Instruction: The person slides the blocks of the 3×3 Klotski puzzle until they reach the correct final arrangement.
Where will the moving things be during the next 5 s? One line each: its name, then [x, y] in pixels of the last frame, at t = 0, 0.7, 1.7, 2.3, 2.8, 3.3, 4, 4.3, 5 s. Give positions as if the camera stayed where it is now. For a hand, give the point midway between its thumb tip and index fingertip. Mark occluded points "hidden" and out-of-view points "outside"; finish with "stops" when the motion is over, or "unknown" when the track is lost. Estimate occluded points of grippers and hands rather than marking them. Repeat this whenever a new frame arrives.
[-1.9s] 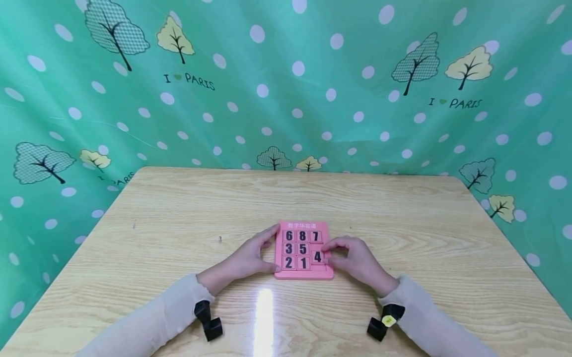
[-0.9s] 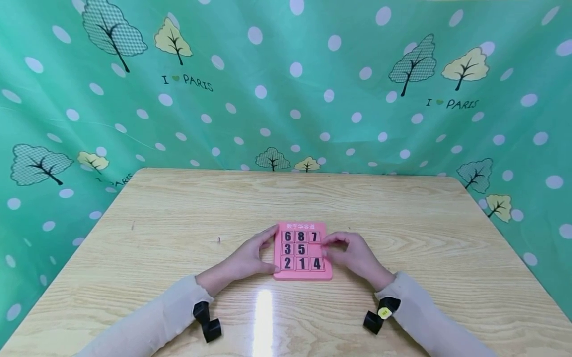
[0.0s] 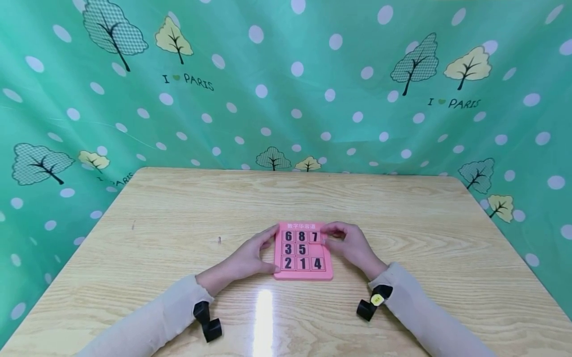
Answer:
pink number 7 tile: [315, 237] [315, 242] [316, 250] stops
right hand: [319, 237] [319, 243] [320, 251] [318, 247] [305, 238] [296, 236] stops

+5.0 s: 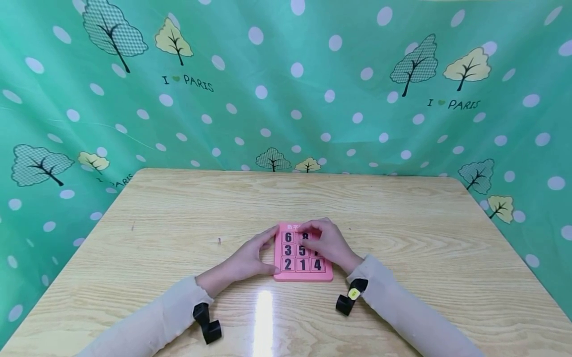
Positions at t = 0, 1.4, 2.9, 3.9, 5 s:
pink number 6 tile: [288, 237] [288, 237] [288, 237] [288, 237] [302, 237]
right hand: [295, 238] [302, 238] [278, 236] [278, 237] [291, 238]

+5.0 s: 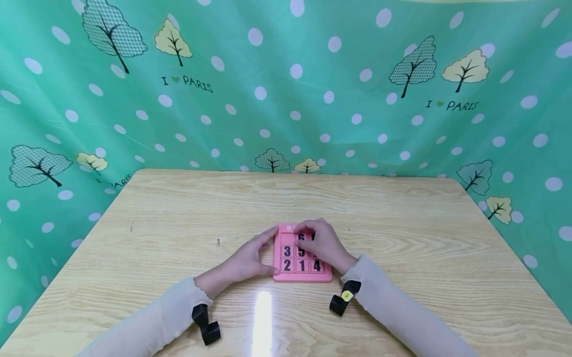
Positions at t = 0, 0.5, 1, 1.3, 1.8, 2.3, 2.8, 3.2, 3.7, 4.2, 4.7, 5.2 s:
pink number 3 tile: [287, 251] [287, 251] [287, 251] [287, 251] [288, 251] [288, 248] [287, 243] [287, 240] stops
right hand: [291, 239] [292, 240] [291, 250] [291, 253] [291, 253] [289, 251] [289, 245] [289, 241] [288, 240] [288, 239] [290, 247] [291, 263]

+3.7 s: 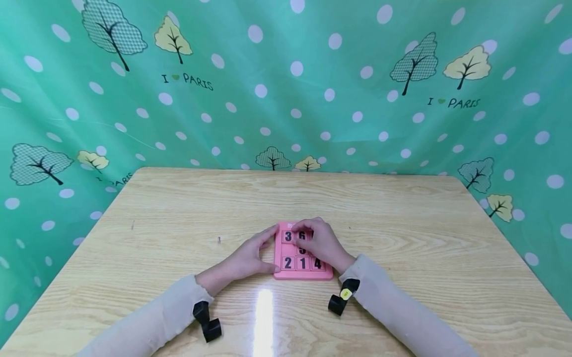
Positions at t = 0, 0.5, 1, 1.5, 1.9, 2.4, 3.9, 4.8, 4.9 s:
pink number 2 tile: [288, 263] [288, 263] [288, 263] [288, 263] [288, 263] [287, 262] [288, 249] stops
right hand: [289, 238] [289, 237] [291, 245] [291, 261] [291, 265] [290, 265] [289, 250] [295, 260] [297, 260]

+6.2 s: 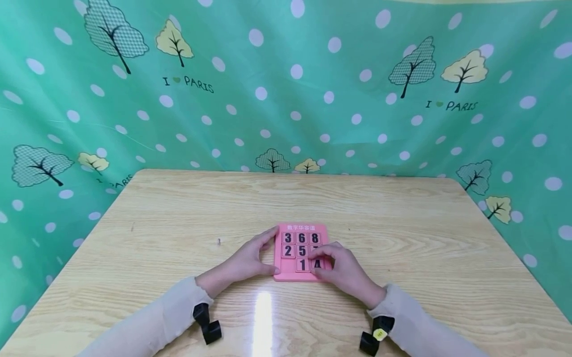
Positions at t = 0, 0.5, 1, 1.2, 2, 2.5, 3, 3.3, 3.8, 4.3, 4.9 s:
pink number 4 tile: [317, 265] [317, 265] [317, 265] [317, 265] [317, 265] [317, 265] [317, 265] [317, 265] [316, 265] [307, 265] [302, 265]
pink number 1 tile: [302, 265] [301, 265] [296, 265] [293, 265] [288, 265] stops
right hand: [307, 267] [305, 268] [300, 267] [297, 267] [293, 267] [310, 266] [320, 266] [321, 266] [320, 267] [311, 267] [307, 268]

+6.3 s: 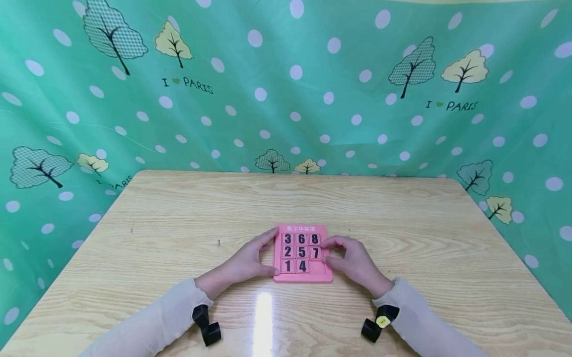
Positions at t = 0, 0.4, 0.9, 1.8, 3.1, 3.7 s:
pink number 7 tile: [316, 253] [316, 257] [317, 265] stops
pink number 8 tile: [315, 239] [315, 239] [315, 239] [315, 239] [316, 252] [316, 253]
right hand: [319, 256] [320, 261] [320, 268] [318, 244] [318, 253] [302, 242]

